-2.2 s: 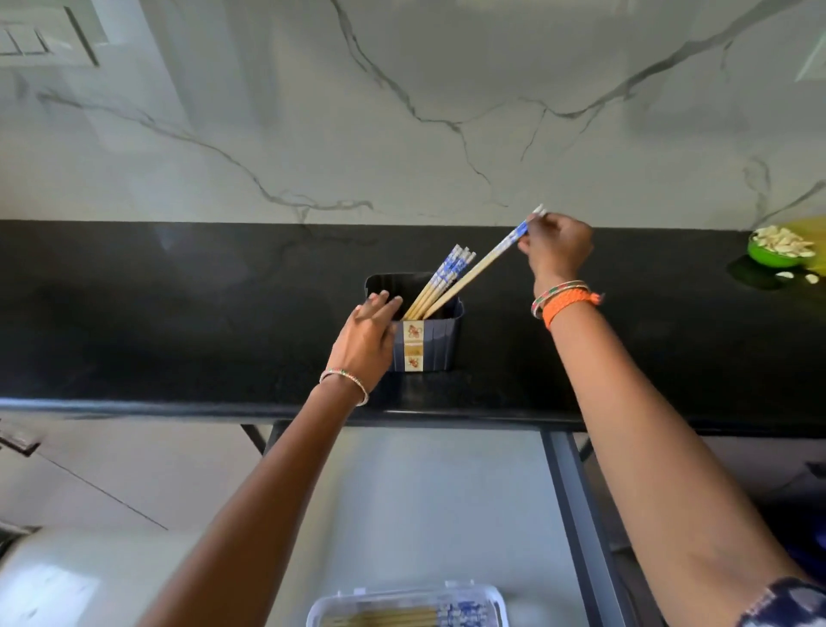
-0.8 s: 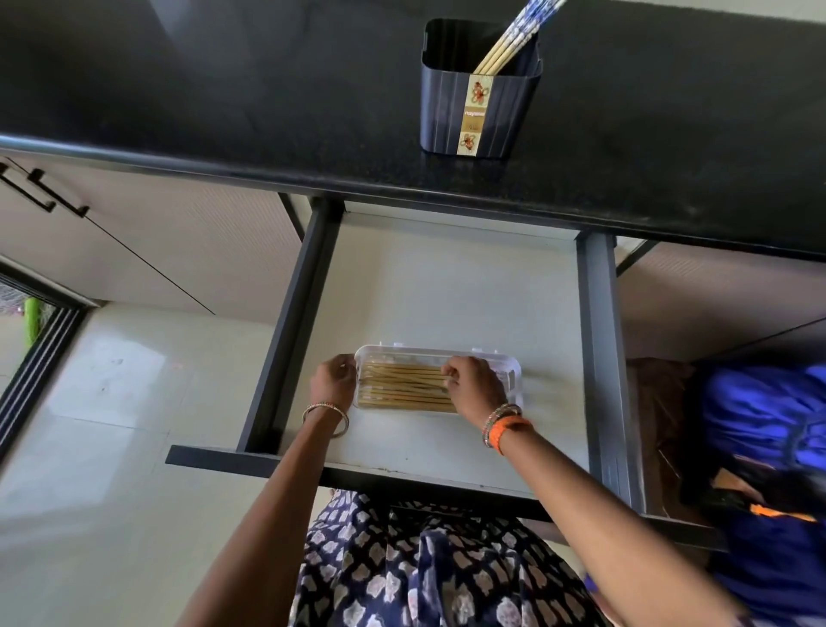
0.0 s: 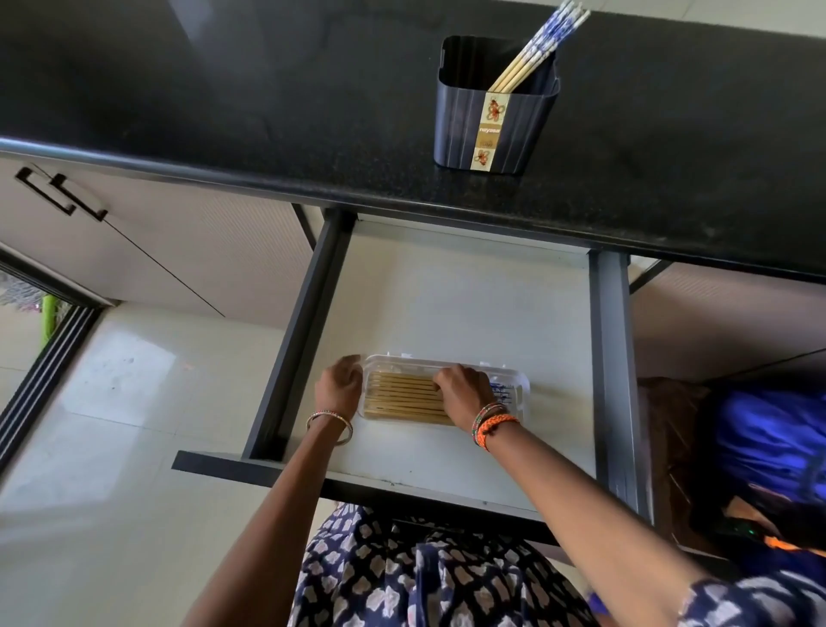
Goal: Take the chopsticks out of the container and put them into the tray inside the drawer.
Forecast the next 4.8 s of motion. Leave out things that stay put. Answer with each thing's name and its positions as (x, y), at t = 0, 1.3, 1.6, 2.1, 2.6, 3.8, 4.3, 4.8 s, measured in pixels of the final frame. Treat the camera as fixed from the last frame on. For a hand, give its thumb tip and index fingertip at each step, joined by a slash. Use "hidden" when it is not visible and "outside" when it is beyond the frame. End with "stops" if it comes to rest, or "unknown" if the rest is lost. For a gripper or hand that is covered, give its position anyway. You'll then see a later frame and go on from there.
pair of wooden chopsticks with blue-white ends: hidden (530, 73) (602, 10) (603, 65) (455, 373) hidden hidden hidden
left hand: (357, 371)/(360, 360) (465, 92)/(466, 68) (473, 80)/(479, 41) (422, 160)/(435, 136) (355, 363)/(366, 371) (390, 241)/(389, 218) (475, 105)/(475, 61) (474, 99)/(465, 53)
right hand: (452, 383)/(440, 384) (589, 13)/(586, 20) outside (735, 94)/(744, 71) (524, 372)/(522, 361) (524, 255)/(511, 258) (566, 17)/(563, 36) outside

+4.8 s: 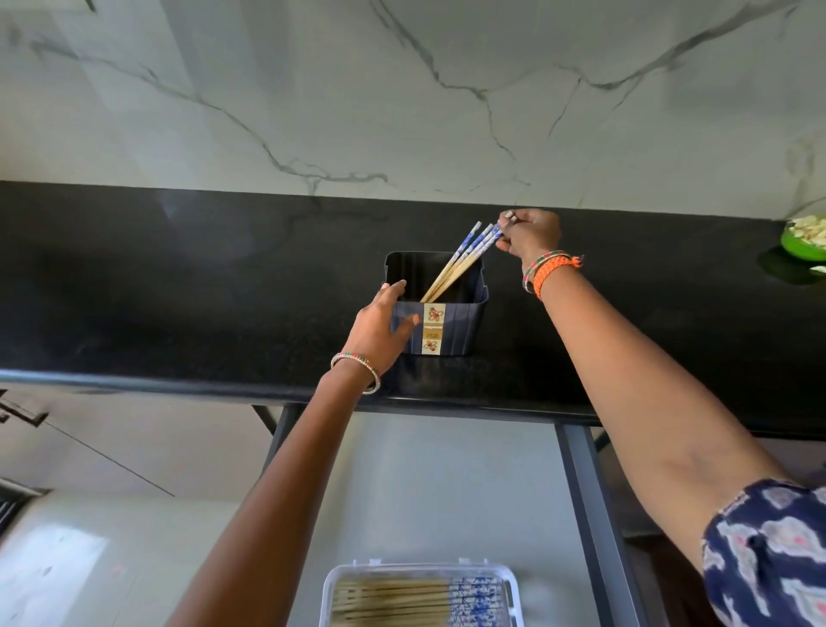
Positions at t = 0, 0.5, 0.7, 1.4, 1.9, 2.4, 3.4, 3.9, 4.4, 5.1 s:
pair of wooden chopsticks with blue-white ends: (462, 266) (554, 218) (474, 384) (429, 607) (416, 603) hidden hidden hidden hidden hidden
pair of wooden chopsticks with blue-white ends: hidden (453, 281) (453, 281) (453, 281) (453, 281) (453, 281) (451, 276) (438, 259) (481, 226) (430, 567)
left hand: (414, 315)/(403, 277) (415, 335)/(408, 295) (349, 435)/(355, 401) (314, 624)/(333, 602) (317, 621)/(333, 604) (309, 551)/(315, 561) (401, 292)/(398, 269) (405, 301)/(405, 278) (376, 301)/(385, 270) (330, 578)/(339, 588)
right hand: (501, 222)/(499, 219) (646, 183)/(645, 172) (573, 387)/(583, 384) (495, 620)/(496, 613) (471, 609)/(477, 571) (500, 502)/(488, 481) (485, 225)/(498, 226) (459, 216)/(457, 205) (555, 180)/(549, 175) (502, 587)/(497, 573)

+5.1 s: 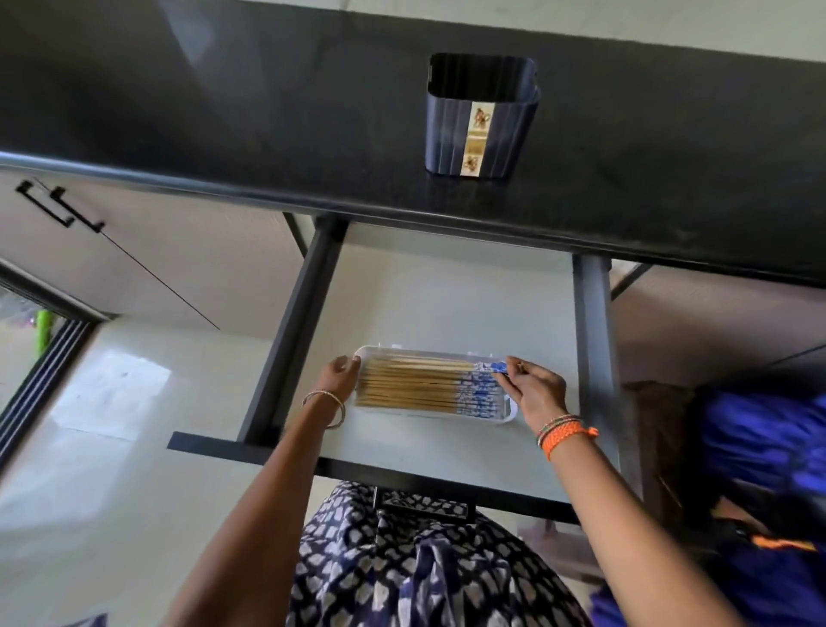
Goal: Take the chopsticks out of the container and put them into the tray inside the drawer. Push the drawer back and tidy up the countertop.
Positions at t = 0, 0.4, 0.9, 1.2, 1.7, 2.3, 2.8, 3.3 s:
pair of wooden chopsticks with blue-white ends: (441, 365) (431, 369) (428, 375) hidden hidden hidden hidden hidden
kitchen drawer with dark grey sides: (441, 352) (441, 352) (441, 352) (441, 352) (440, 357) (446, 317) (460, 249) (464, 231)
left hand: (357, 357)/(364, 368) (359, 363)/(366, 372) (360, 362)/(368, 373) (355, 371)/(365, 378) (390, 424)/(390, 392) (410, 373)/(411, 368) (427, 256)/(437, 212) (444, 94)/(439, 48)
right hand: (502, 376)/(500, 365) (489, 372)/(487, 370) (487, 382)/(481, 380) (453, 416)/(463, 420) (412, 471)/(427, 450) (439, 391)/(448, 371) (478, 251)/(484, 192) (480, 132)/(519, 69)

